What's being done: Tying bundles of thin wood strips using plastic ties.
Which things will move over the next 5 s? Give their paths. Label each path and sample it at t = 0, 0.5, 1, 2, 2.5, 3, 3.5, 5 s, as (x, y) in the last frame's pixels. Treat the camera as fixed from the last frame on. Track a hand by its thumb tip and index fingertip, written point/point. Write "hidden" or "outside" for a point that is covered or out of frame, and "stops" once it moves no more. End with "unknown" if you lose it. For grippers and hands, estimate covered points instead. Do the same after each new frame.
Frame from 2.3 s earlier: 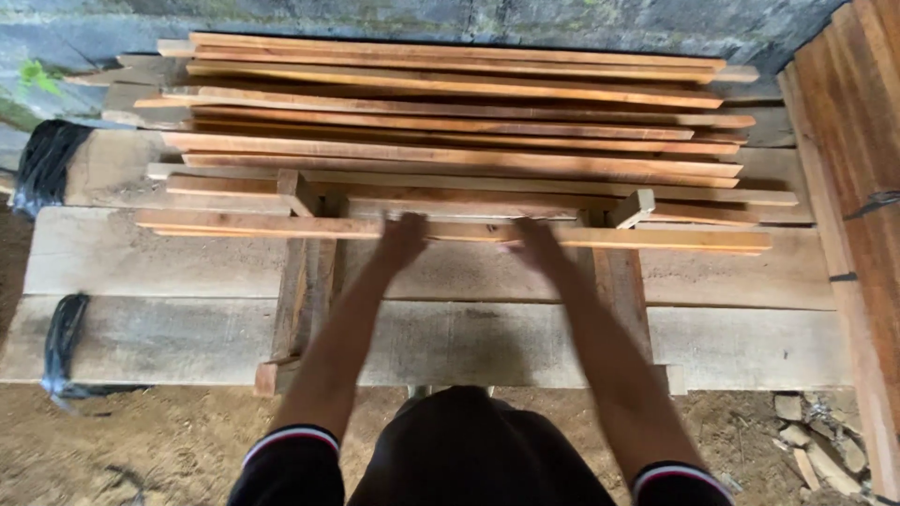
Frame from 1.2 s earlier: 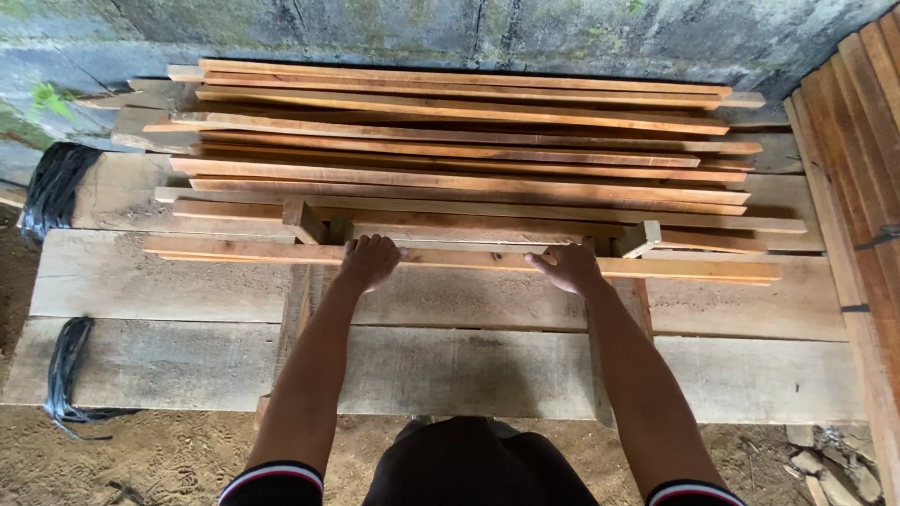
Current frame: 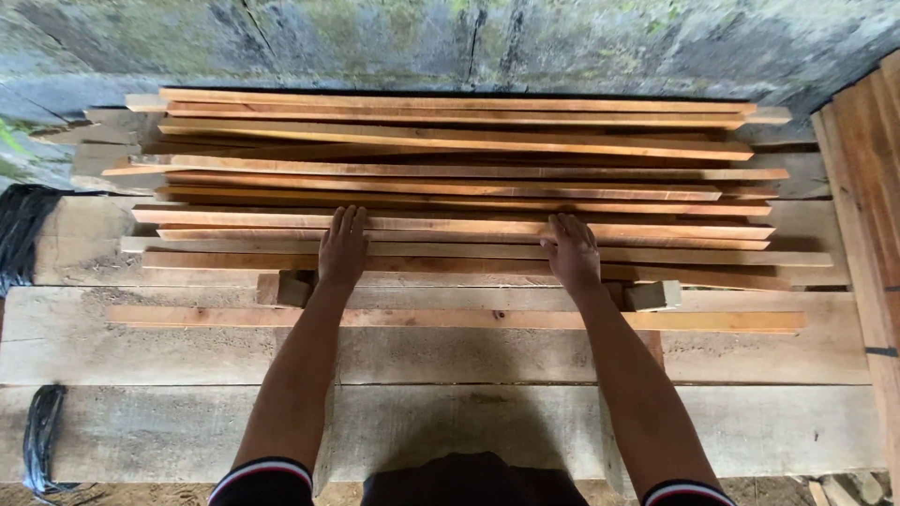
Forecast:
reddish wood strip: (454, 224) (453, 230) (455, 239) (447, 347) (462, 394) (463, 385) (462, 384) (458, 367)
left hand: (365, 242)/(361, 210) (368, 237)/(363, 218) (364, 246)/(359, 229) (345, 311)/(336, 305) (370, 383)/(363, 365) (378, 373)/(374, 358) (371, 373)/(370, 359) (372, 360)/(368, 348)
right hand: (544, 243)/(551, 217) (543, 242)/(551, 219) (547, 244)/(557, 234) (593, 312)/(602, 298) (564, 378)/(569, 365) (559, 379)/(560, 357) (565, 383)/(570, 364) (563, 363)/(567, 362)

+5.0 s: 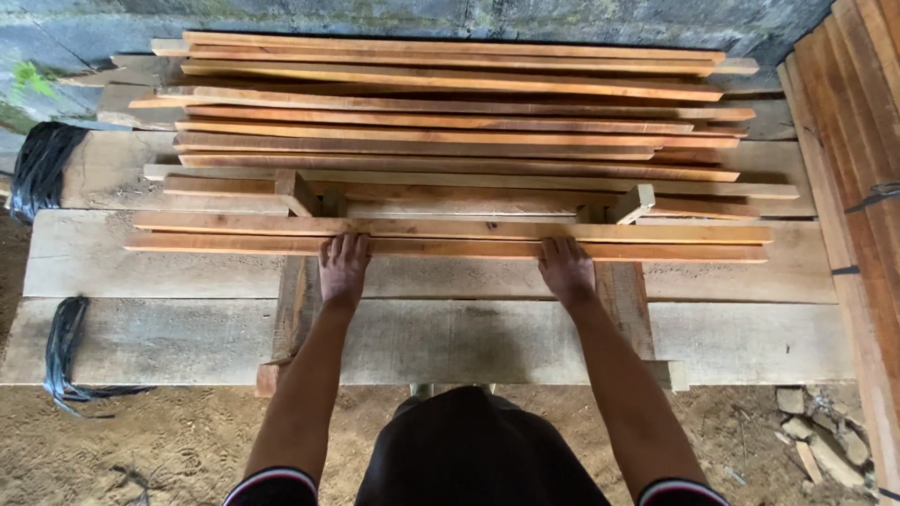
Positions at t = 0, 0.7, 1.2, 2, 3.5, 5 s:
left hand: (369, 256)/(366, 240) (375, 251)/(371, 241) (360, 250)/(364, 247) (438, 260)/(442, 213) (407, 241)/(394, 216) (399, 219)/(397, 223)
right hand: (544, 255)/(547, 251) (552, 260)/(551, 249) (543, 259)/(541, 249) (476, 260)/(472, 214) (521, 232)/(539, 219) (522, 212)/(540, 235)

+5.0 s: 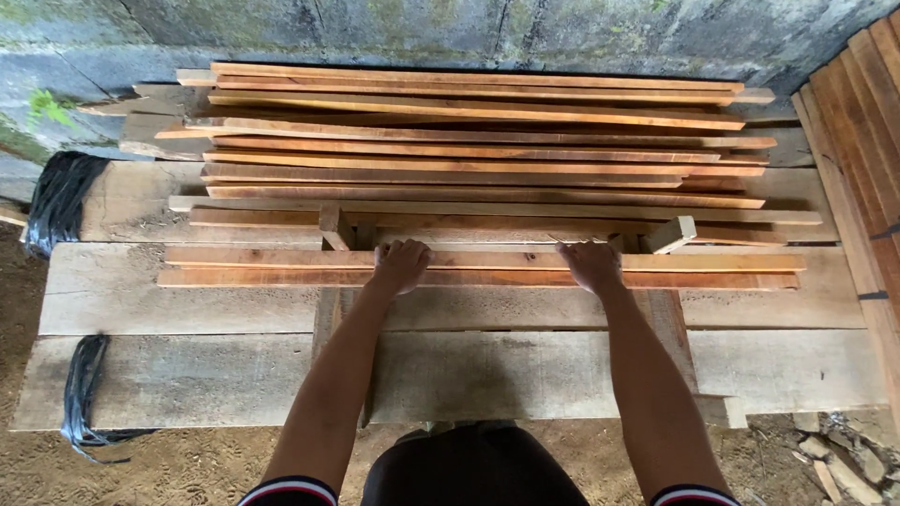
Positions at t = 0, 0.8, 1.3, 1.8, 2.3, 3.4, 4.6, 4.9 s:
yellowish wood strip: (477, 108) (477, 108) (477, 108) (473, 113) (470, 119) (471, 211) (470, 275) (469, 275)
left hand: (430, 255)/(426, 257) (415, 231)/(404, 229) (389, 159)/(386, 157) (399, 113)/(392, 90) (391, 126)/(387, 99) (385, 210)/(379, 203) (411, 290)/(407, 267) (400, 290)/(403, 268)
right hand: (555, 247)/(572, 268) (562, 228)/(568, 224) (564, 155)/(567, 145) (558, 118)/(569, 93) (564, 127)/(573, 100) (606, 216)/(613, 200) (585, 289)/(586, 269) (588, 283)/(592, 271)

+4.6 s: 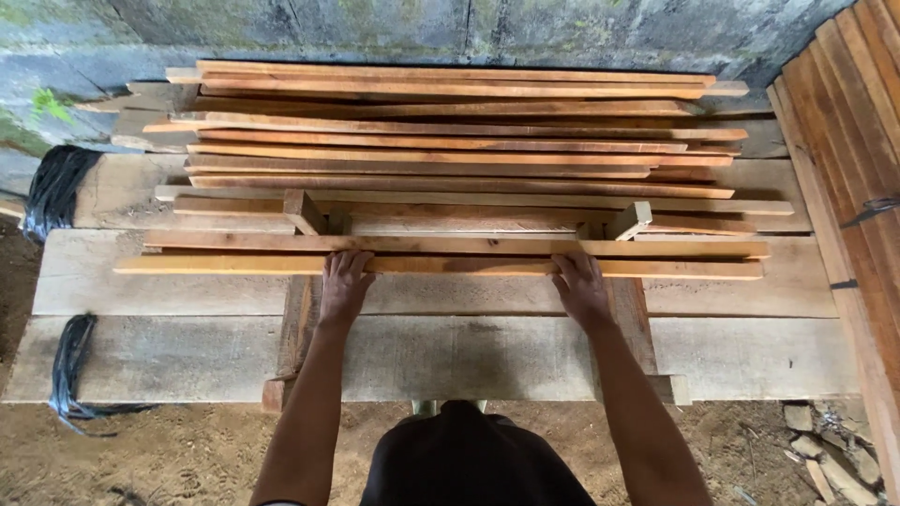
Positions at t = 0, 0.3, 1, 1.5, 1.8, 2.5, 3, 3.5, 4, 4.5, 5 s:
yellowish wood strip: (440, 264) (439, 264) (440, 261) (449, 264) (442, 265) (446, 266) (443, 263) (440, 244) (441, 247) (439, 246) (433, 247)
left hand: (379, 278)/(374, 254) (368, 277)/(370, 255) (369, 276)/(367, 251) (370, 272)/(370, 255) (372, 271)/(369, 253) (363, 272)/(370, 259) (365, 274)/(367, 251) (361, 251)/(364, 233) (384, 255)/(382, 234) (372, 253)/(366, 234) (370, 256)/(365, 230)
right hand: (551, 278)/(552, 258) (554, 272)/(557, 260) (551, 278)/(556, 255) (554, 280)/(558, 263) (554, 279)/(559, 261) (550, 274)/(552, 262) (546, 271)/(552, 253) (555, 257)/(557, 235) (532, 260)/(537, 241) (541, 260)/(550, 242) (541, 259)/(547, 234)

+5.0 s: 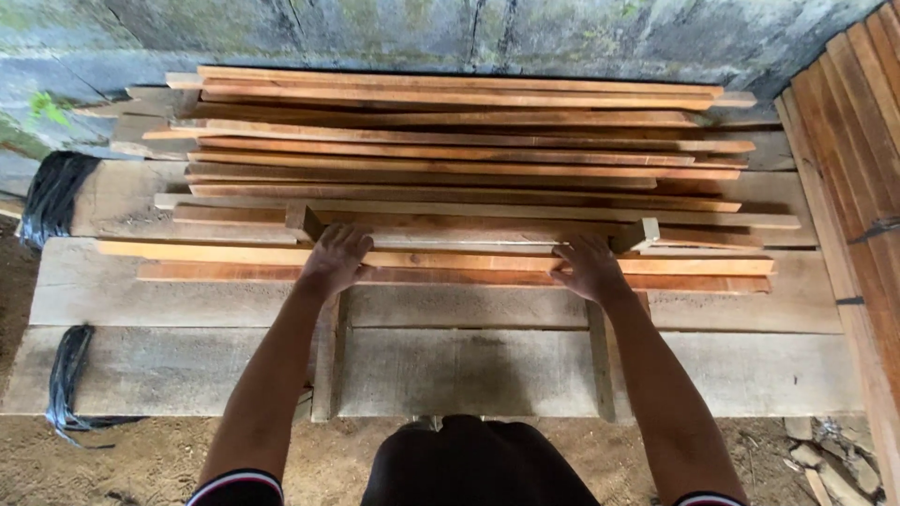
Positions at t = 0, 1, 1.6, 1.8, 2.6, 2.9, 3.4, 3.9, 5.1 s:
yellowish wood strip: (437, 259) (442, 254) (441, 259) (441, 264) (447, 269) (447, 268) (447, 270) (448, 277) (447, 258)
left hand: (374, 268)/(369, 242) (381, 260)/(364, 244) (377, 266)/(365, 243) (367, 268)/(362, 251) (389, 280)/(374, 240) (434, 271)/(417, 243) (420, 283)/(409, 247) (388, 282)/(382, 263) (391, 266)/(381, 246)
right hand: (548, 274)/(554, 249) (543, 268)/(556, 247) (553, 274)/(559, 251) (562, 275)/(564, 256) (548, 286)/(556, 240) (507, 283)/(515, 238) (521, 287)/(531, 258) (540, 289)/(544, 268) (533, 268)/(551, 251)

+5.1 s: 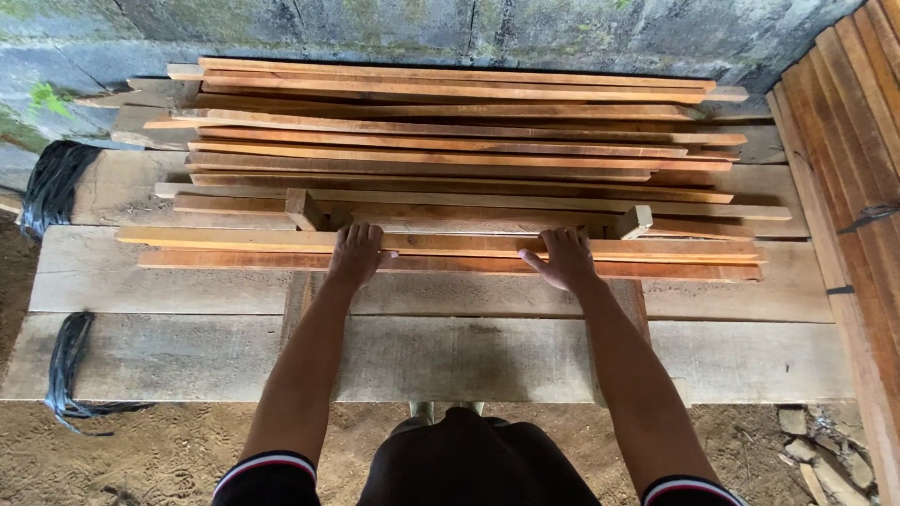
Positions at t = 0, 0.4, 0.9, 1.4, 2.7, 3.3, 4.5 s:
orange wood strip: (454, 87) (454, 87) (454, 87) (454, 87) (453, 90) (446, 113) (455, 221)
left hand: (386, 257)/(376, 237) (396, 260)/(378, 239) (387, 230)/(378, 241) (376, 187)/(373, 196) (390, 104)/(377, 93) (393, 118)/(374, 103) (386, 231)/(363, 212)
right hand: (525, 255)/(542, 239) (523, 247)/(535, 245) (519, 233)/(539, 256) (520, 193)/(525, 197) (506, 102)/(524, 82) (508, 121)/(526, 106) (544, 235)/(554, 210)

